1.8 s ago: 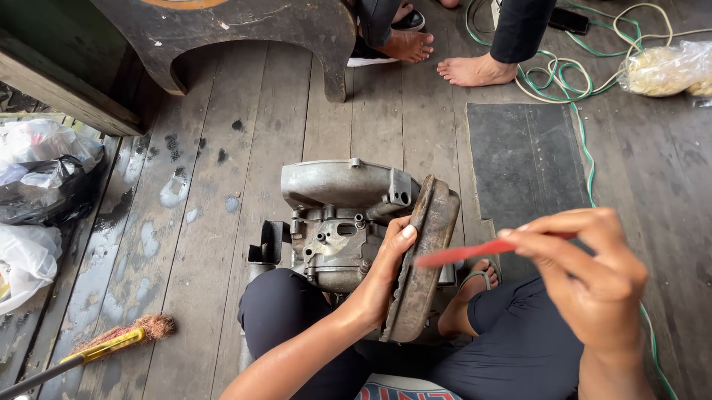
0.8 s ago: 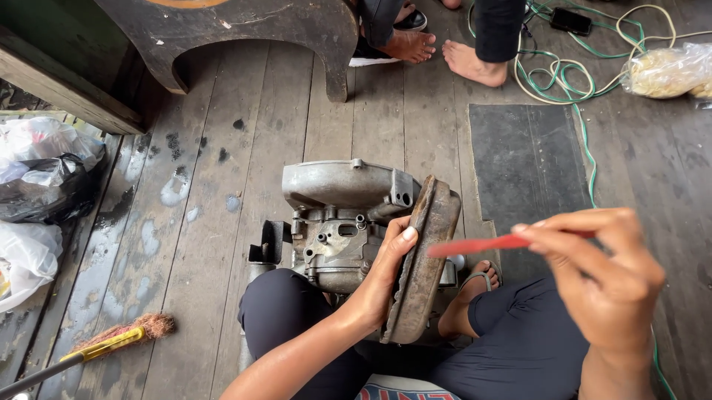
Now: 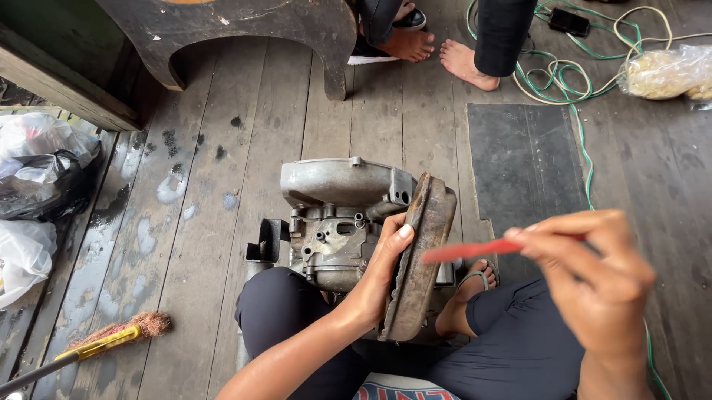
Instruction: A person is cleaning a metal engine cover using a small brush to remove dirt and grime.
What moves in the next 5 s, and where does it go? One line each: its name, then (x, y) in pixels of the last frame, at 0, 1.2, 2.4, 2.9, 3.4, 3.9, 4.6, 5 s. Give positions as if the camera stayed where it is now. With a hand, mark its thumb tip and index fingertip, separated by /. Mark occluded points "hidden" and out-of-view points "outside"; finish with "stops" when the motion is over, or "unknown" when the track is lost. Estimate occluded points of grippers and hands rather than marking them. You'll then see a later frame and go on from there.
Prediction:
red toothbrush: (503, 246) (465, 281) (500, 255) (486, 265) (483, 272) (506, 247) (517, 235) (503, 252)
left hand: (407, 232)/(429, 218) (414, 235)/(422, 215) (419, 237)/(421, 215) (421, 237)/(424, 219) (422, 237)/(426, 218) (418, 235)/(426, 219) (411, 230)/(422, 222) (412, 230)/(427, 220)
right hand: (518, 250)/(510, 239) (495, 271)/(485, 258) (519, 249)/(517, 241) (504, 263)/(501, 253) (507, 264)/(502, 258) (518, 250)/(515, 243) (527, 238)/(524, 228) (521, 251)/(514, 243)

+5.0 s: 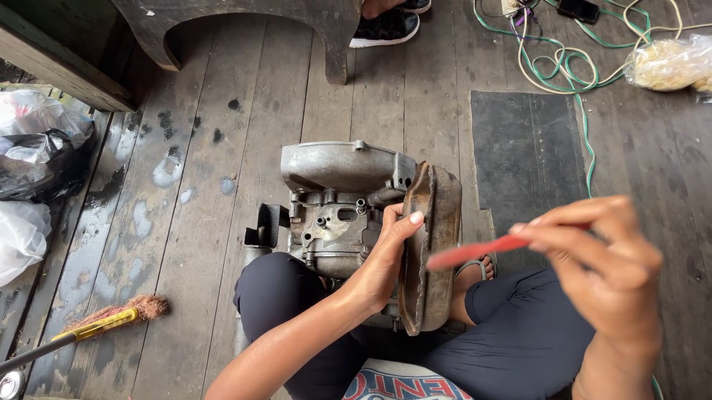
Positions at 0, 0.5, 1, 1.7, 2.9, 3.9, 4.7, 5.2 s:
red toothbrush: (507, 243) (477, 282) (510, 240) (482, 270) (502, 255) (495, 251) (509, 240) (491, 269)
right hand: (526, 242)/(519, 234) (509, 271)/(498, 262) (531, 241)/(525, 228) (503, 278)/(492, 256) (516, 268)/(530, 252) (515, 259)/(527, 238) (525, 253)/(536, 238) (514, 276)/(514, 260)

